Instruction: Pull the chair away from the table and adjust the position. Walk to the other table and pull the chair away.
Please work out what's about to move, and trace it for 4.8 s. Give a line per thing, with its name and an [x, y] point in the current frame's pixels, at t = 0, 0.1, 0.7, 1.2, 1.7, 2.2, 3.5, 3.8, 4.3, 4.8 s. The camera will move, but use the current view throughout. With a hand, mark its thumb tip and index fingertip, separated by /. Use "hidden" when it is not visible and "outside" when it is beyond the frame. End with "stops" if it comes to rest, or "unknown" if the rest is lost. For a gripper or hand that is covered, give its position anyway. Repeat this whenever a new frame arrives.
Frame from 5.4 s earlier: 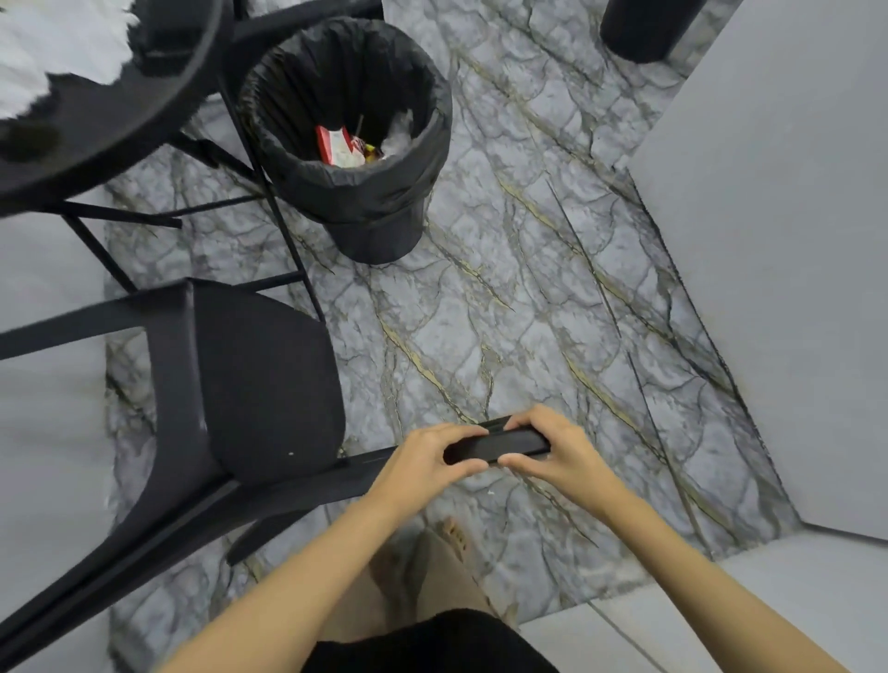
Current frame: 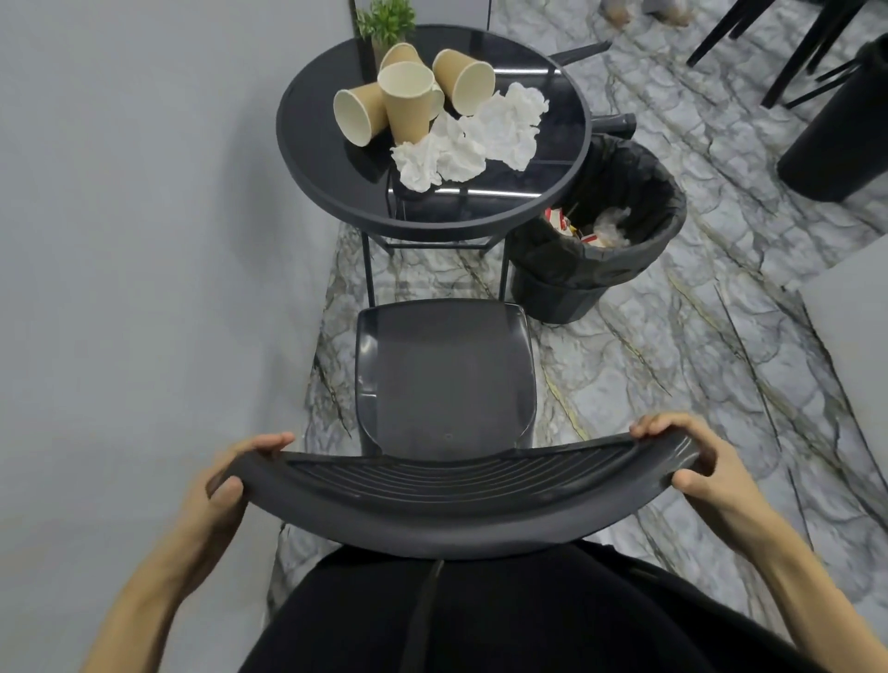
black plastic chair: [444, 437] [445, 439] [475, 439] [475, 439] hidden hidden hidden hidden hidden hidden
left hand: [255, 453]/[285, 453] [259, 445]/[289, 432] [540, 342]/[535, 323] [732, 360]/[712, 356] [831, 317]/[809, 312] [837, 161]/[818, 164] outside outside outside outside
right hand: [685, 497]/[648, 442] [686, 460]/[639, 421] [633, 383]/[638, 381] [806, 409]/[798, 406] outside/[887, 350] outside/[885, 194] outside outside outside outside

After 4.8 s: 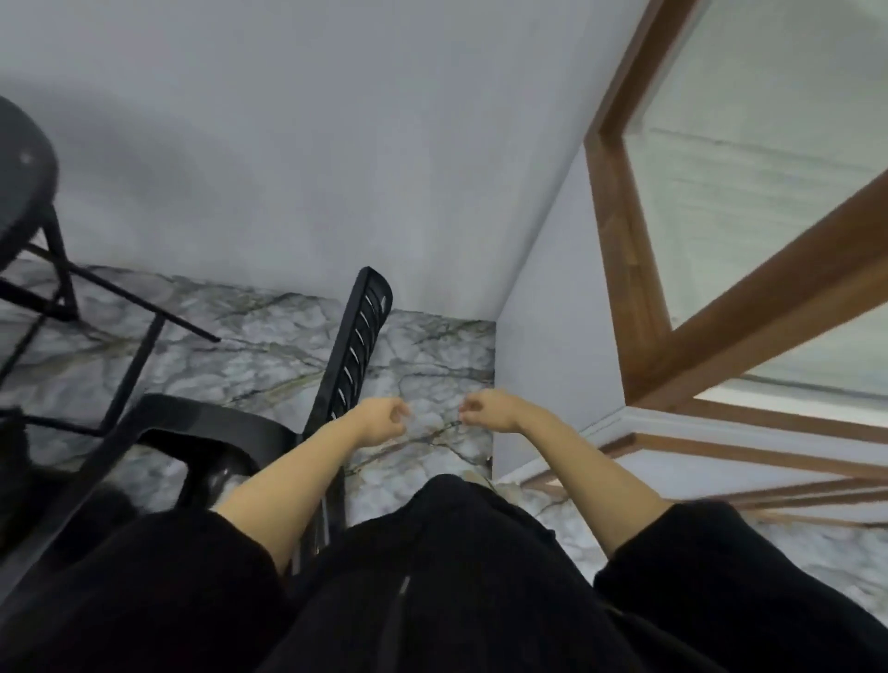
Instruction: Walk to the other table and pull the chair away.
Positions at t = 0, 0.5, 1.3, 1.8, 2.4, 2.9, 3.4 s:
black plastic chair: [257, 451] [257, 451] [268, 448] [276, 467] [274, 470] [279, 426] [283, 414]
left hand: [403, 426]/[405, 412] [339, 310]/[328, 307] [334, 271]/[326, 276] [361, 282]/[349, 287] [366, 280]/[359, 285] [362, 214]/[351, 219] [355, 193]/[340, 167]
right hand: [461, 417]/[462, 412] [391, 274]/[388, 278] [364, 242]/[355, 245] [365, 276]/[357, 277] [371, 282]/[365, 283] [368, 212]/[354, 207] [362, 187]/[345, 156]

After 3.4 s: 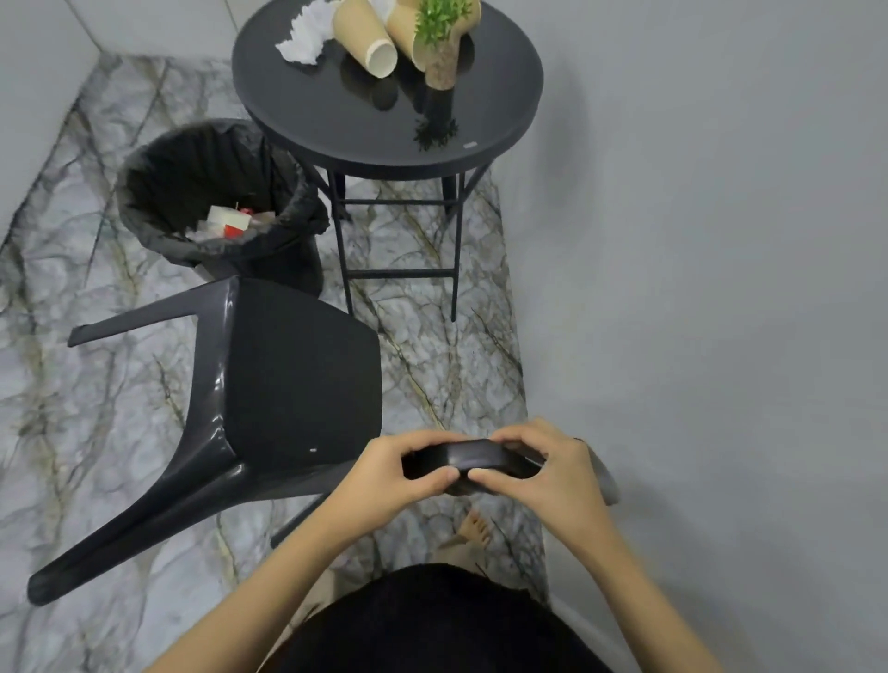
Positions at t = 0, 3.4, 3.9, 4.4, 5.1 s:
black plastic chair: [291, 423] [256, 355] [319, 343] [375, 333] [374, 364]
left hand: [458, 468]/[476, 439] outside unknown
right hand: [470, 475]/[486, 445] [369, 216]/[370, 236] unknown

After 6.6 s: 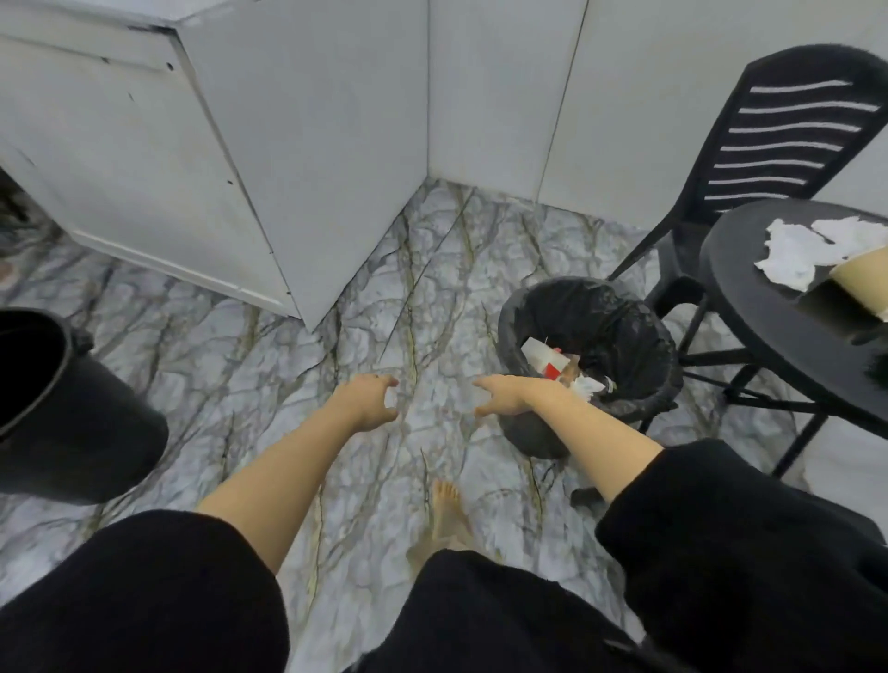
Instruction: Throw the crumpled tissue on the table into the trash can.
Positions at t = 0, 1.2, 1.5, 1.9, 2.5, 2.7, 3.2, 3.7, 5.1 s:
crumpled white tissue: [849, 235] [849, 235] [849, 235] [849, 235] [849, 235] [849, 235] [849, 235] [856, 234] [829, 250]
crumpled white tissue: [794, 254] [794, 254] [794, 254] [794, 254] [794, 254] [794, 254] [794, 254] [794, 256] [758, 273]
left hand: [398, 409]/[392, 378] [475, 151]/[483, 151] [544, 129]/[551, 131] [635, 129]/[644, 136] [748, 146]/[763, 158] [772, 158]/[787, 172] [840, 191]/[857, 202] [849, 211]/[868, 233] [832, 230]/[832, 240]
right hand: [470, 410]/[474, 376] [505, 162]/[520, 169] [569, 145]/[584, 155] [653, 146]/[664, 160] [750, 154]/[762, 167] [768, 175]/[781, 187] [813, 219]/[839, 231] [804, 230]/[832, 243] [787, 247]/[801, 262]

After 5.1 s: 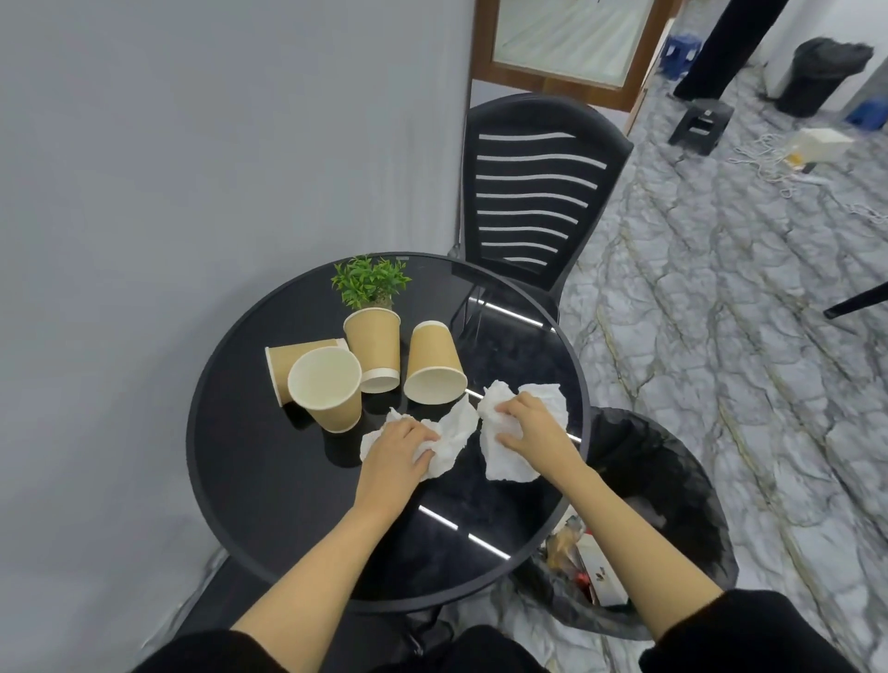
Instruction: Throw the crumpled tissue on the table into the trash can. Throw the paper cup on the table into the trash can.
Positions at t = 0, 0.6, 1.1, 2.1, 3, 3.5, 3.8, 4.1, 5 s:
crumpled white tissue: [420, 437] [446, 455] [597, 456] [605, 460] hidden hidden hidden [588, 502] [588, 502]
crumpled white tissue: [522, 427] [544, 464] [694, 486] [699, 517] hidden hidden hidden [652, 534] [652, 534]
brown paper cup: [327, 389] [327, 389] [327, 389] [327, 389] [327, 389] [330, 381] [403, 390] [573, 414] [609, 584]
brown paper cup: [434, 364] [434, 364] [434, 364] [434, 364] [434, 364] [435, 363] [493, 388] [645, 431] [684, 596]
left hand: [428, 443]/[436, 429] [462, 463]/[474, 444] [619, 463]/[631, 459] [651, 487]/[661, 475] [440, 407]/[449, 381] [352, 398]/[351, 374] [412, 385]/[412, 375] [592, 410]/[583, 399] [592, 435]/[598, 415]
right hand: [498, 431]/[496, 404] [524, 464]/[515, 453] [681, 490]/[673, 476] [688, 506]/[686, 484] [498, 398]/[491, 374] [459, 374]/[448, 354] [515, 362]/[507, 361] [664, 404]/[655, 401] [662, 426]/[663, 407]

